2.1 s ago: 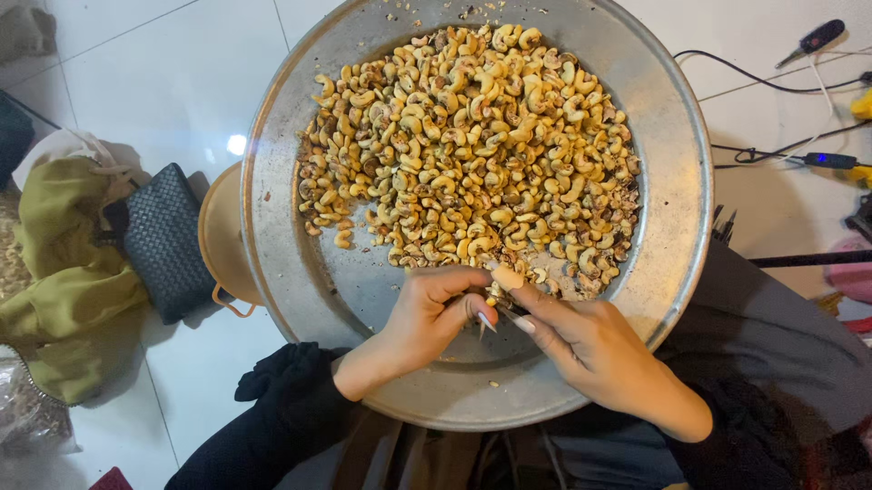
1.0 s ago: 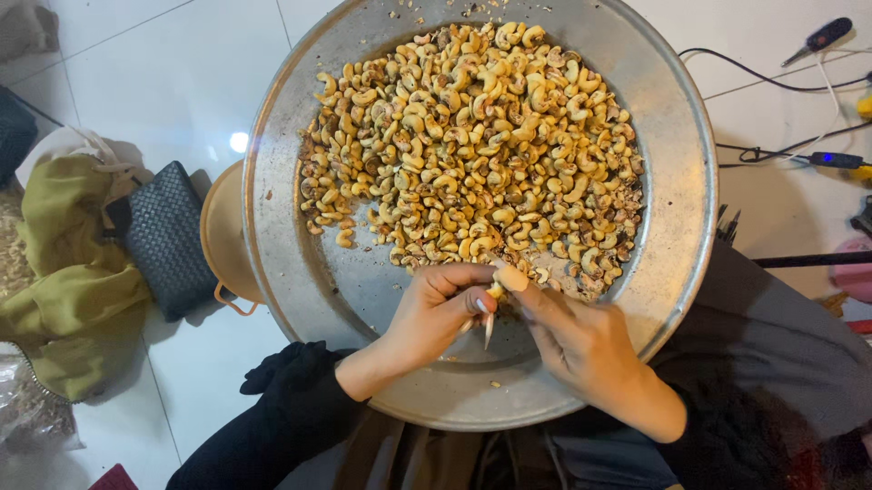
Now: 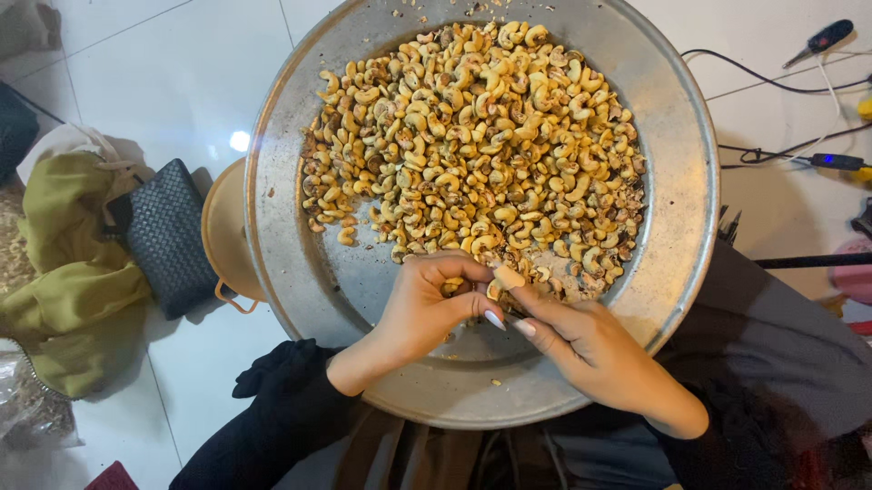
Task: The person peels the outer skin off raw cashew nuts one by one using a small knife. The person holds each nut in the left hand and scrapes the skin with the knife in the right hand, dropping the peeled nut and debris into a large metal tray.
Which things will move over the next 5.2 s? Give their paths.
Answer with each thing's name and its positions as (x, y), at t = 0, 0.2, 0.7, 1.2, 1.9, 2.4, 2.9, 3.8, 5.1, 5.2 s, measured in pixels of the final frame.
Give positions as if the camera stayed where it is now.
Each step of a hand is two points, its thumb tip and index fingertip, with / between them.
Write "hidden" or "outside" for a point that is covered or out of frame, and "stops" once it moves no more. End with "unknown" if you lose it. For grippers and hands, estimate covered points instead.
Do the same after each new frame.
small knife: (514, 313) (517, 315) (557, 291) (588, 285) (561, 295) (530, 300) (513, 305) stops
cashew nut: (495, 290) (494, 294) (474, 274) hidden hidden hidden hidden hidden hidden hidden
cashew nut: hidden hidden hidden hidden (491, 256) (493, 264) (495, 283) (490, 284) (495, 292) (496, 294)
left hand: (504, 301)/(495, 289) (504, 311)/(492, 297) (494, 279)/(485, 281) (487, 219)/(487, 249) (495, 265)/(483, 259) (487, 274)/(511, 253) (498, 295)/(501, 284) (499, 300)/(496, 288) (503, 305)/(493, 311) (501, 303)/(493, 309)
right hand: (523, 328)/(502, 276) (527, 327)/(504, 280) (564, 312)/(552, 260) (593, 299)/(582, 252) (564, 312)/(548, 259) (542, 320)/(530, 276) (529, 323)/(506, 275) (533, 330)/(508, 283) stops

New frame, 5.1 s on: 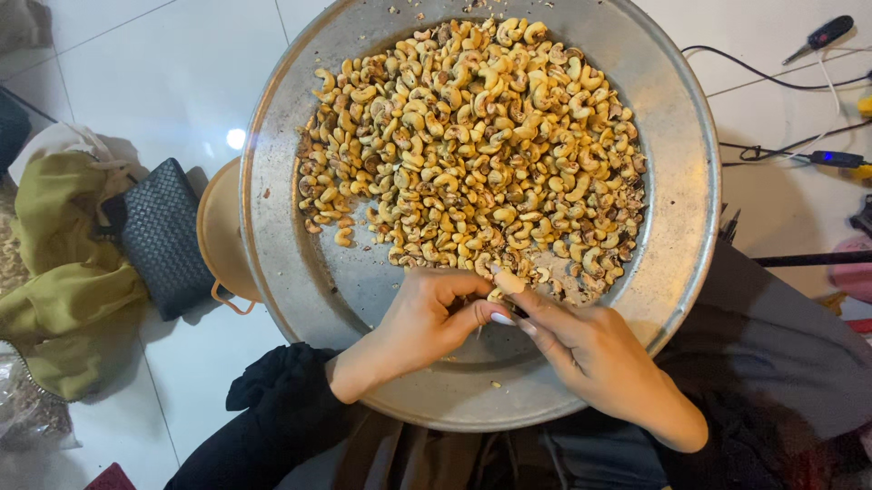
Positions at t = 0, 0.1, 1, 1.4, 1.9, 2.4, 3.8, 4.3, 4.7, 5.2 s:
small knife: (516, 312) (516, 310) (512, 311) (516, 313) (516, 309) (521, 319) (564, 300) (565, 302) (536, 318) (531, 310)
left hand: (504, 309)/(493, 314) (502, 307)/(494, 312) (502, 303)/(491, 323) (505, 300)/(495, 324) (502, 298)/(485, 315) (487, 299)/(497, 277) (447, 232)/(478, 267) (497, 284)/(504, 278) (505, 284)/(511, 273) (498, 288)/(510, 289)
right hand: (532, 332)/(512, 285) (535, 330)/(512, 285) (529, 333)/(515, 285) (528, 331)/(515, 275) (537, 319)/(519, 287) (535, 335)/(519, 283) (571, 320)/(560, 266) (575, 325)/(563, 281) (544, 337)/(528, 296) (548, 323)/(524, 273)

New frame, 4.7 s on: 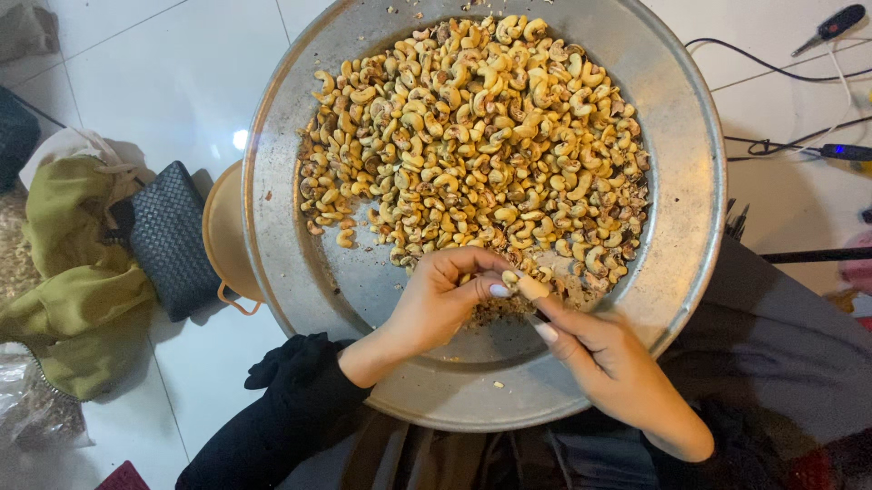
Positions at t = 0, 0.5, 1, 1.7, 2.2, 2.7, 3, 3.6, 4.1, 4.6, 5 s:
small knife: (537, 317) (531, 309) (530, 304) (526, 315) (525, 315) (524, 310) (524, 310) (566, 299) (571, 298) (562, 303) (550, 309)
cashew nut: (511, 279) (512, 291) (513, 285) (512, 294) (508, 295) (504, 297) (502, 289) (496, 271) hidden hidden hidden
left hand: (506, 283)/(512, 272) (498, 288)/(511, 288) (519, 307)/(522, 284) (495, 289)/(522, 284) (496, 293)/(514, 288) (509, 303)/(513, 307) (505, 298)/(513, 295) (483, 268)/(523, 285) (439, 243)/(472, 269) (449, 283)/(476, 266) (493, 290)/(494, 277)
right hand: (546, 336)/(529, 295) (548, 323)/(524, 272) (541, 322)/(526, 274) (542, 328)/(522, 276) (538, 327)/(515, 266) (552, 316)/(524, 282) (540, 326)/(517, 274) (567, 318)/(558, 259) (578, 317)/(572, 277) (565, 320)/(554, 266) (556, 326)/(541, 279)

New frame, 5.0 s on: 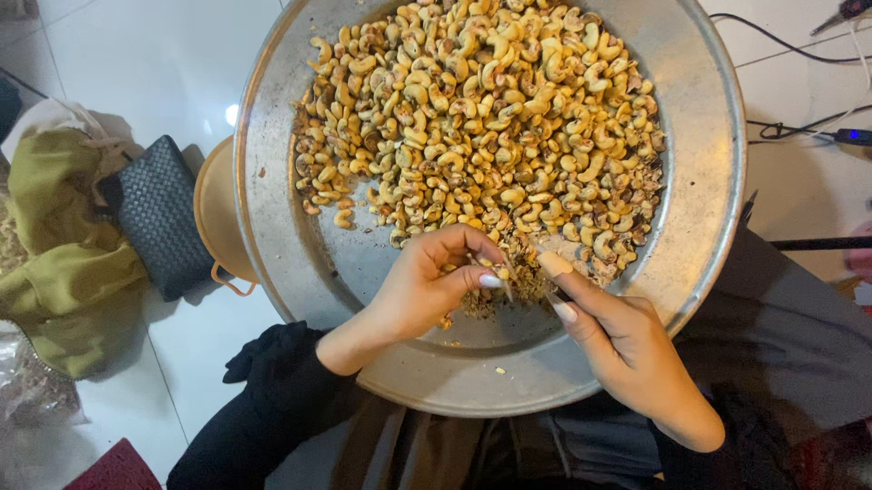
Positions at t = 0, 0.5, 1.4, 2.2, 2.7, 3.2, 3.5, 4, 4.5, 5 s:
small knife: (557, 295) (518, 316) (523, 310) (526, 314) (525, 313) (520, 309) (521, 305) (526, 300) (522, 293) (514, 298)
cashew nut: (500, 272) (496, 299) (496, 287) (498, 292) (496, 290) (497, 284) (500, 289) (502, 286) (499, 283) (495, 271)
left hand: (498, 275)/(499, 262) (495, 286)/(497, 295) (504, 307)/(505, 279) (512, 312)/(509, 297) (509, 313)/(506, 297) (505, 303)/(506, 311) (505, 306)/(506, 321) (507, 305)/(509, 319) (508, 297)/(515, 296) (500, 286)/(501, 304)
right hand: (563, 313)/(549, 265) (536, 326)/(504, 276) (536, 327)/(513, 272) (551, 316)/(513, 274) (551, 318)/(513, 276) (537, 323)/(510, 263) (542, 318)/(522, 276) (551, 319)/(526, 267) (550, 305)/(518, 265) (529, 311)/(513, 253)

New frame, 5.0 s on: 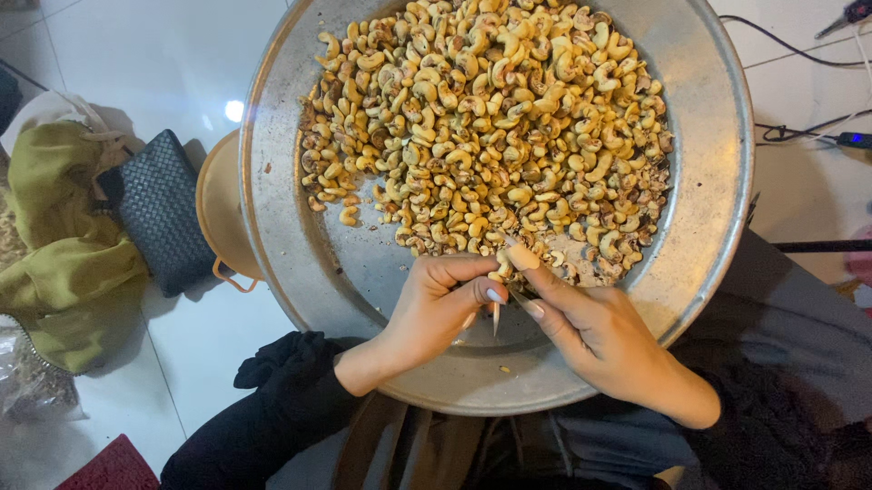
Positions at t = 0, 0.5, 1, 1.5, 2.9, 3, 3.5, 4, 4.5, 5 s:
small knife: (520, 297) (524, 295) (525, 292) (526, 295) (522, 295) (523, 295) (523, 298) (530, 312) stops
cashew nut: (501, 269) (504, 270) (506, 272) (507, 276) (498, 271) (501, 271) (502, 277) (511, 291) (511, 295) (513, 285)
left hand: (507, 284)/(507, 302) (507, 285)/(516, 289) (510, 291)/(511, 292) (507, 286)/(499, 290) (502, 283)/(513, 259) (498, 280)/(511, 273) (504, 284)/(505, 285) (508, 297)/(498, 313) (508, 298)/(505, 313) (513, 303)/(512, 302)
right hand: (535, 310)/(519, 252) (537, 310)/(518, 256) (541, 307)/(525, 258) (544, 306)/(518, 249) (540, 315)/(525, 269) (541, 316)/(525, 269) (542, 315)/(523, 274) (554, 328)/(525, 283) (547, 328)/(515, 280) (546, 327)/(534, 273)

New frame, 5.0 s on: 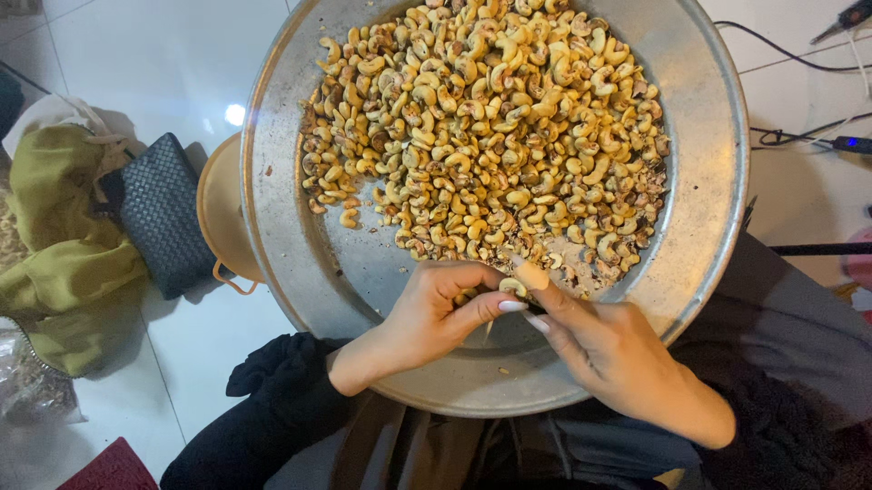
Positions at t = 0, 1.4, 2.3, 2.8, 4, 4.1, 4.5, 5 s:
left hand: (512, 304)/(511, 302) (518, 320)/(493, 325) (513, 308)/(506, 325) (515, 303)/(501, 327) (514, 302)/(513, 319) (512, 302)/(506, 322) stops
right hand: (544, 327)/(532, 274) (543, 334)/(532, 283) (539, 333)/(527, 265) (539, 324)/(532, 277) (556, 321)/(519, 272) stops

